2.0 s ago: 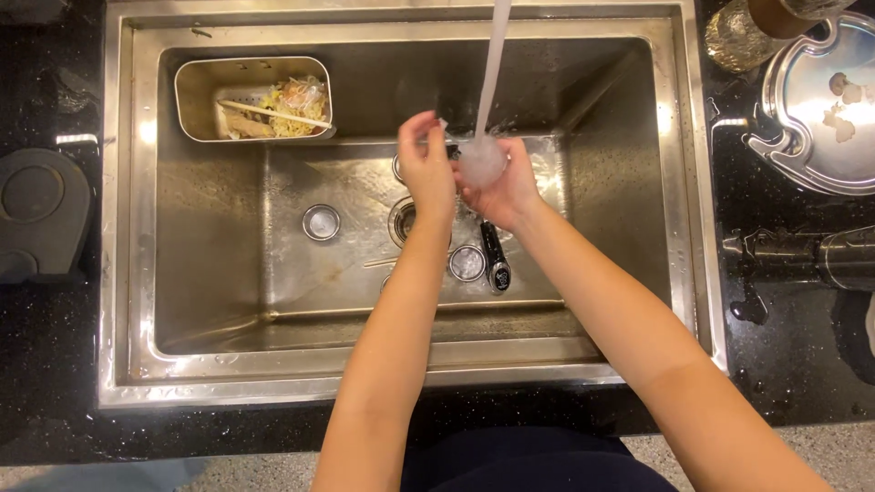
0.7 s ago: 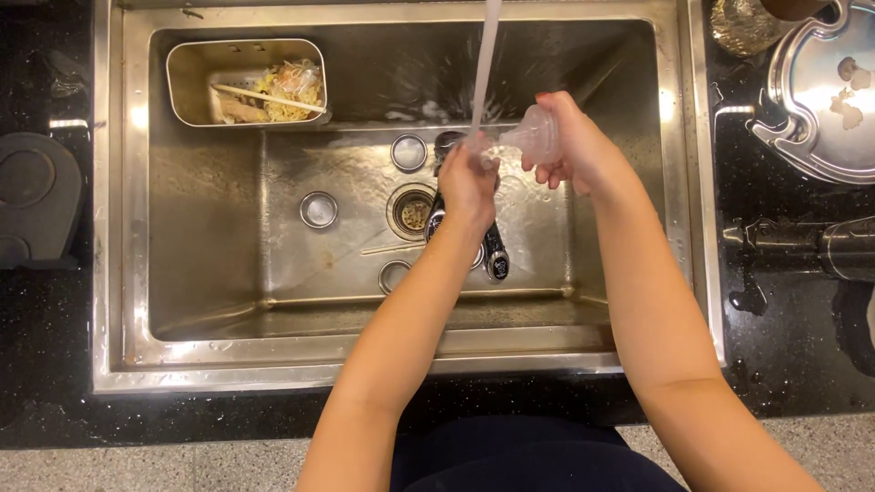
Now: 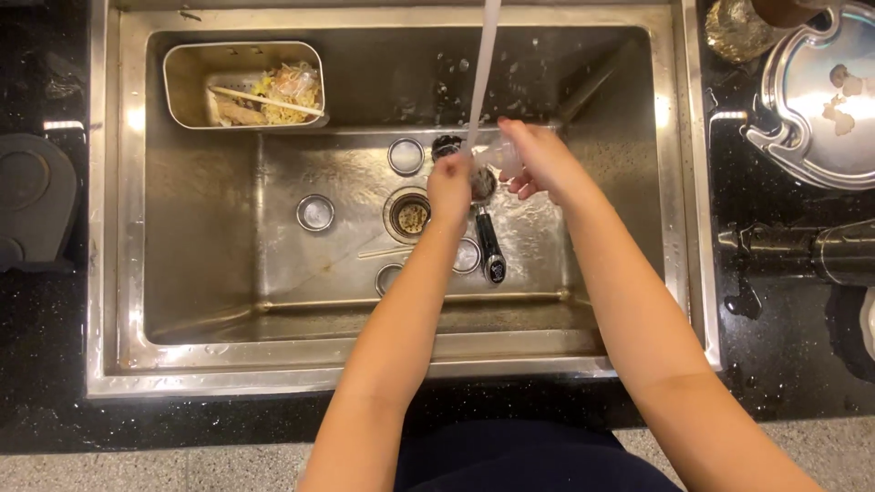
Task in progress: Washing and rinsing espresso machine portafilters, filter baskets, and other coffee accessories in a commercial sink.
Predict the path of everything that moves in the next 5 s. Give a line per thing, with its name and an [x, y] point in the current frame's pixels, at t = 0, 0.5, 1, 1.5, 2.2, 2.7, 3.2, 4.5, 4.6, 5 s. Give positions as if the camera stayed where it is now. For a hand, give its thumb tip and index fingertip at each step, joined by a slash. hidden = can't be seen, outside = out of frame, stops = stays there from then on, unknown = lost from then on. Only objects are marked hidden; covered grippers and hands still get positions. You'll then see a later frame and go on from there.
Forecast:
translucent plastic nozzle cap: [500, 157] [472, 178] [461, 157] [484, 196] [381, 44] [464, 53] [482, 106] [449, 225] [453, 221] [454, 181]
left hand: [464, 158]/[465, 157] [448, 172]/[444, 171] [437, 149]/[461, 146] [483, 158]/[480, 171] [344, 11]/outside [328, 51]/[308, 21] [364, 90]/[382, 65] [428, 249]/[451, 187] [432, 244]/[448, 183] [373, 140]/[459, 164]
right hand: [504, 123]/[497, 141] [483, 154]/[474, 162] [445, 177]/[465, 129] outside [439, 50]/[407, 36] [461, 67]/[459, 1] [495, 97]/[497, 67] [490, 177]/[473, 151] [487, 179]/[469, 151] [495, 151]/[475, 124]

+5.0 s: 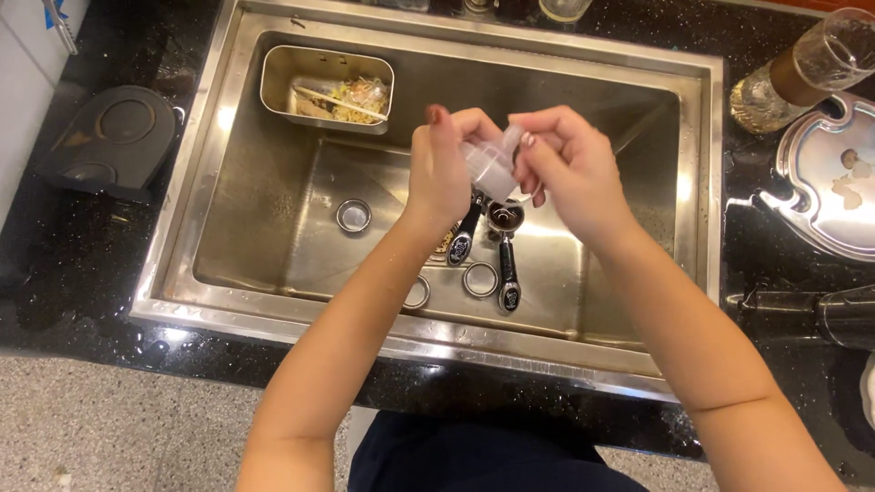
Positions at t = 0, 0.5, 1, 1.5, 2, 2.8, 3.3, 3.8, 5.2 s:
translucent plastic nozzle cap: [491, 167] [536, 128] [543, 129] [540, 136] [547, 149] [531, 151] [379, 135] [372, 160] [408, 172]
blue scrubbing cloth: outside outside outside outside outside outside outside outside [385, 197]
left hand: [437, 110]/[497, 155] [511, 141]/[512, 134] [518, 145]/[504, 146] [523, 160]/[501, 156] [525, 168]/[506, 162] [511, 166]/[495, 165] [348, 131]/[368, 115] [329, 159]/[364, 150] [370, 158]/[402, 160]
right hand: [528, 151]/[516, 126] [553, 111]/[545, 107] [542, 119]/[531, 128] [563, 138]/[563, 114] [555, 136]/[569, 127] [542, 135]/[549, 126] [446, 25]/[452, 33] outside [403, 216]/[395, 192]

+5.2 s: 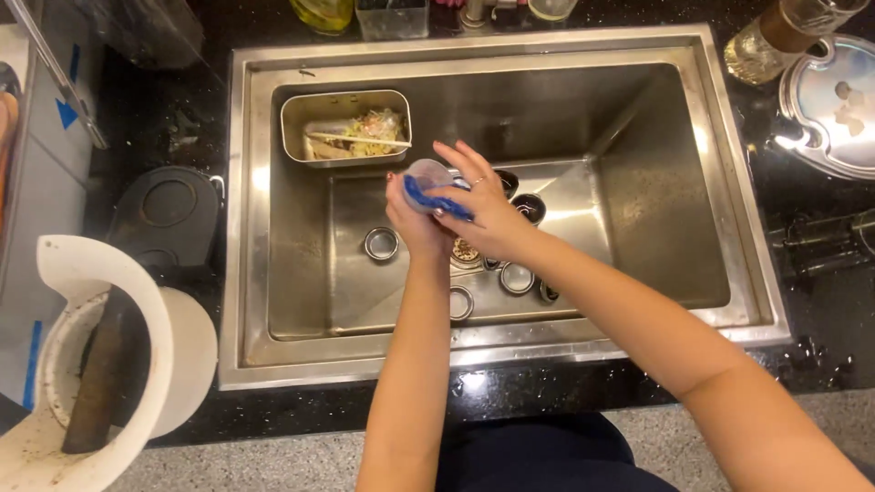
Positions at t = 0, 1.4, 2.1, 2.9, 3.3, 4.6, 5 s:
translucent plastic nozzle cap: [428, 182] [463, 174] [454, 183] [449, 154] [461, 157] [470, 159] [397, 146]
blue scrubbing cloth: [435, 201] [485, 183] [483, 177] [460, 177] [484, 157] [504, 176] [473, 87]
left hand: [390, 178]/[419, 173] [460, 151]/[467, 166] [458, 153]/[465, 158] [432, 140]/[447, 144] [441, 133]/[441, 159] [452, 114]/[447, 147] [346, 128]/[390, 127]
right hand: [439, 220]/[426, 200] [488, 198]/[484, 162] [489, 200]/[481, 182] [459, 196]/[455, 168] [479, 168]/[472, 143] [499, 180]/[479, 167] [491, 76]/[479, 64]

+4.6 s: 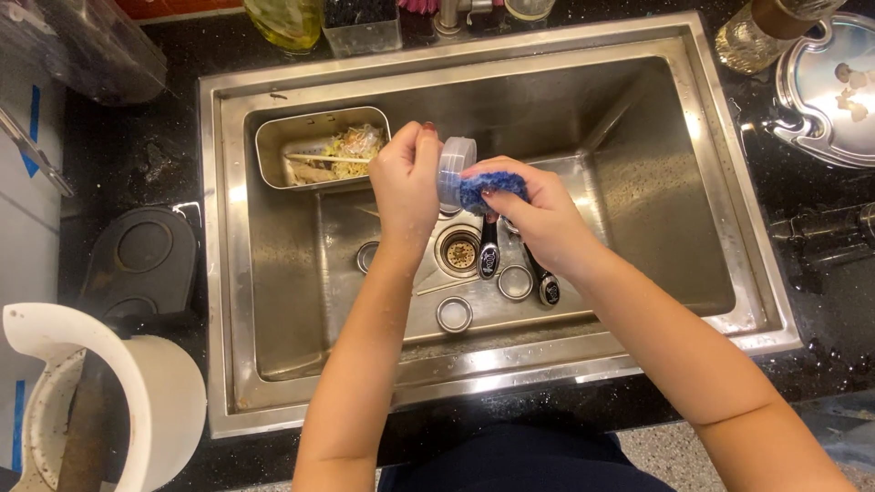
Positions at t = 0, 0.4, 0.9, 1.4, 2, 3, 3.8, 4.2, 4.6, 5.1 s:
translucent plastic nozzle cap: [455, 172] [378, 158] [409, 180] [489, 202] hidden hidden hidden hidden hidden hidden
blue scrubbing cloth: [492, 190] [455, 89] [317, 42] stops
steel faucet handle: [479, 4] [479, 4] [479, 4] [497, 6] [478, 10] stops
left hand: [431, 125]/[430, 160] [322, 143]/[369, 138] [395, 177]/[406, 169] [472, 189]/[487, 182] [479, 143]/[504, 135] [502, 134]/[514, 131] [523, 154]/[522, 123] [524, 157]/[526, 131] [586, 208]/[562, 158] [604, 220]/[570, 161]
right hand: [486, 195]/[464, 182] [475, 77]/[462, 64] [465, 69]/[463, 67] [490, 64]/[493, 18] [492, 133]/[493, 145] [508, 134]/[495, 146] [528, 115]/[506, 147] [529, 127]/[506, 157] [564, 180]/[547, 214] [578, 209]/[557, 244]

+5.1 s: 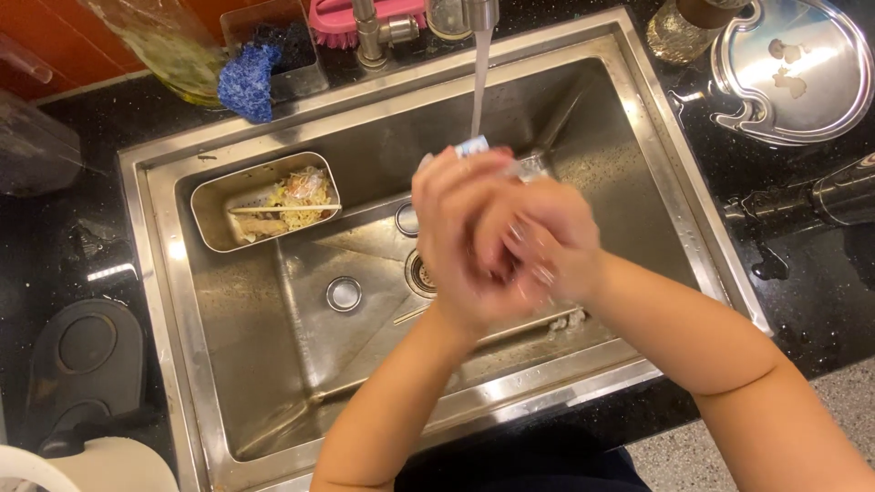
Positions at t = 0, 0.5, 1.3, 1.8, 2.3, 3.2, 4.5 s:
translucent plastic nozzle cap: hidden [470, 218] [470, 218] [480, 210] [469, 195] [463, 200] [501, 199]
steel faucet handle: [401, 29] [401, 29] [401, 29] [401, 29] [401, 29] [401, 29] [414, 49]
left hand: [541, 237]/[500, 183] [447, 183]/[468, 187] [440, 183]/[468, 187] [456, 178]/[474, 183] [447, 179]/[461, 170] [461, 173]/[443, 188] [412, 15]/[438, 29]
right hand: [514, 230]/[503, 264] [467, 167]/[461, 176] [473, 188]/[470, 192] [556, 251]/[553, 264] [492, 162]/[488, 164] [468, 156]/[458, 155] [505, 174]/[479, 181]

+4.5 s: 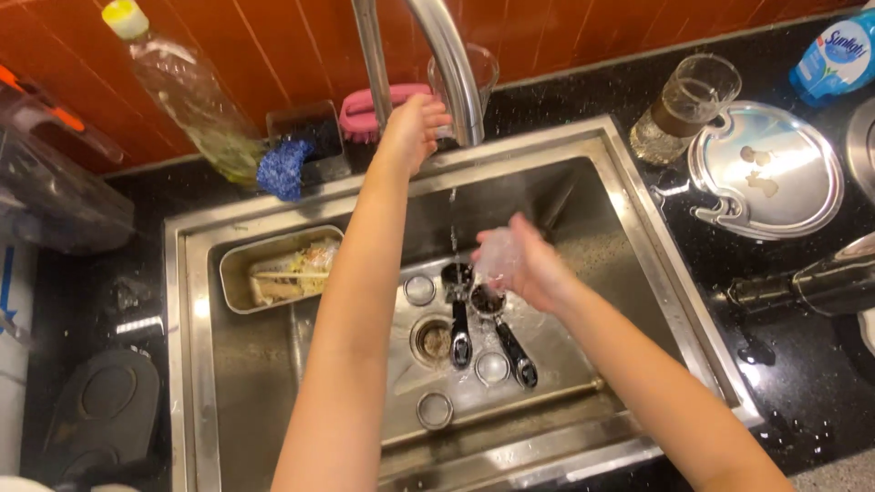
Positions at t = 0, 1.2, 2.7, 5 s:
translucent plastic nozzle cap: [498, 257] [467, 228] outside hidden
left hand: [426, 103]/[447, 113] [443, 250]/[426, 212] outside unknown
right hand: [501, 235]/[479, 241] [466, 232]/[462, 199] [377, 299]/[360, 293] outside

